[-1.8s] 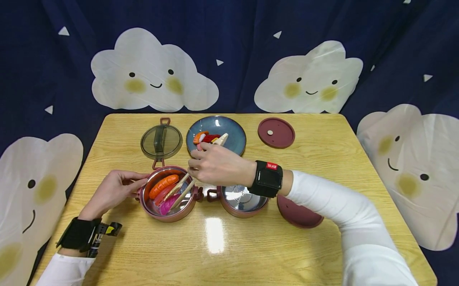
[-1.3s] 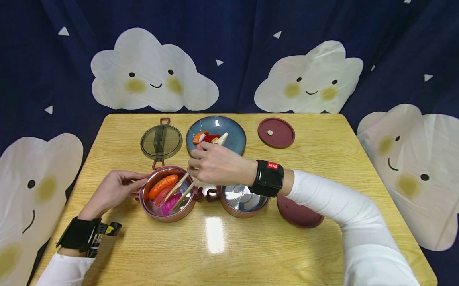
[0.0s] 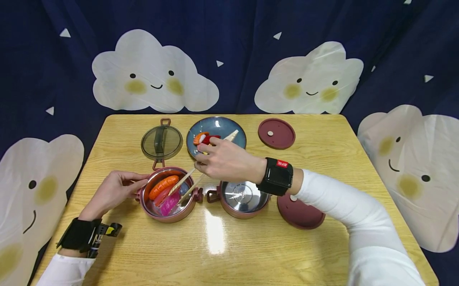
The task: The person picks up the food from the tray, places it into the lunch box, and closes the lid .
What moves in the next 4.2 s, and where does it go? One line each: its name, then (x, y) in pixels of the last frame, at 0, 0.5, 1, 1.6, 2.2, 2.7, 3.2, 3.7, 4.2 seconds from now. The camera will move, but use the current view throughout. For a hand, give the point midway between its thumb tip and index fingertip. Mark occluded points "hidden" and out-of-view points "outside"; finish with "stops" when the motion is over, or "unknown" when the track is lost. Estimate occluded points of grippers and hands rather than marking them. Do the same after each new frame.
cream wooden tongs: (198, 172) (214, 151) (234, 141) (246, 137) (249, 137) (245, 139) (244, 138) (246, 137) (247, 135)
right hand: (204, 165) (218, 150) (239, 140) (252, 139) (255, 140) (252, 141) (251, 138) stops

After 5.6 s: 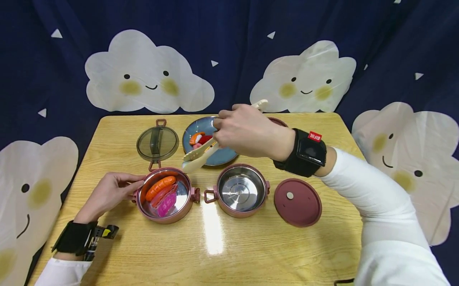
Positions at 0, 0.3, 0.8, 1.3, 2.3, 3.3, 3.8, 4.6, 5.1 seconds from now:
cream wooden tongs: (213, 144) (204, 152) (192, 165) (182, 182) (182, 191) (187, 167) (205, 151) (245, 134) (257, 135)
left hand: (147, 182) (147, 181) (147, 181) (147, 181) (147, 181) (147, 181) (148, 181) (148, 178) (160, 168)
right hand: (226, 141) (218, 146) (204, 154) (191, 163) (182, 169) (198, 154) (211, 150) (249, 133) (261, 136)

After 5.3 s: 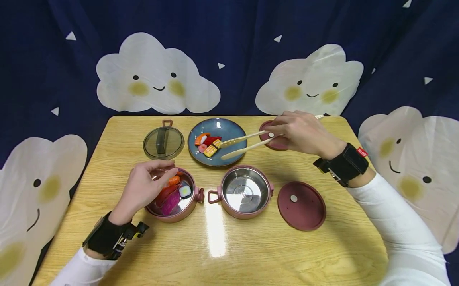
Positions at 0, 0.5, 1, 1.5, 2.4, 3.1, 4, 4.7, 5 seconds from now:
cream wooden tongs: (264, 137) (265, 138) (265, 139) (260, 139) (248, 128) (242, 127) (242, 127) (253, 125) (262, 124)
yellow egg sushi with black band: (214, 148) (214, 148) (214, 148) (214, 148) (214, 148) (214, 148) (214, 148) (220, 145) (226, 143)
left hand: (178, 168) (210, 176) (225, 184) stops
right hand: (269, 139) (273, 138) (271, 141) (266, 139) (253, 127) (244, 127) (246, 128) (257, 124) (265, 124)

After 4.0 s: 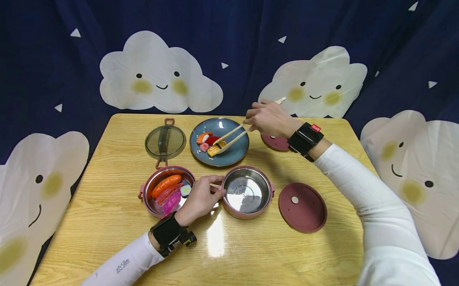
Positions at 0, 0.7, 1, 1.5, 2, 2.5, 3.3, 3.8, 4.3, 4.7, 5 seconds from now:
cream wooden tongs: (245, 127) (256, 125) (265, 125) (279, 127) (291, 134) (292, 145) (289, 158) (283, 163) (279, 165) (276, 165) (276, 165)
yellow egg sushi with black band: (217, 148) (223, 145) (230, 143) (238, 146) (246, 154) (248, 166) (246, 178) (244, 182) (241, 183) stops
right hand: (249, 128) (260, 125) (268, 124) (283, 125) (297, 131) (297, 143) (291, 157) (287, 161) (282, 164) stops

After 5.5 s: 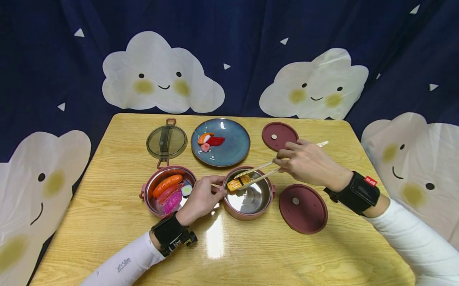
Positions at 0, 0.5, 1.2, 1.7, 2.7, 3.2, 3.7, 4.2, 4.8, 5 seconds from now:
cream wooden tongs: (277, 166) (276, 166) (281, 163) (284, 151) (265, 133) (256, 125) (251, 124) stops
right hand: (279, 166) (278, 166) (282, 164) (285, 153) (270, 133) (258, 126) (253, 125) stops

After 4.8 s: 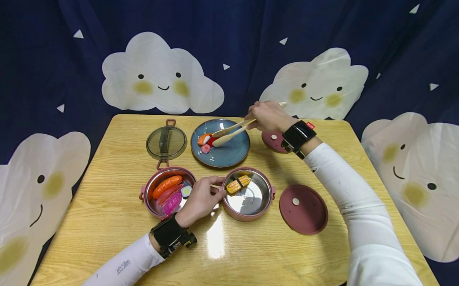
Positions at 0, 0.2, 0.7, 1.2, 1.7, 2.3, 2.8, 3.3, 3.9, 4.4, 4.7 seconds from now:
cream wooden tongs: (246, 124) (248, 123) (251, 123) (261, 124) (272, 126) (284, 128) (293, 138) (290, 150) (283, 166) (279, 170) (275, 172)
dark red sushi piece: (213, 141) (214, 141) (217, 142) (225, 142) (233, 143) (241, 144) (245, 156) (244, 170) (241, 187) (239, 193) (237, 195)
right hand: (249, 127) (251, 126) (255, 126) (264, 125) (274, 128) (288, 128) (297, 137) (292, 151) (285, 166) (281, 171) (278, 173)

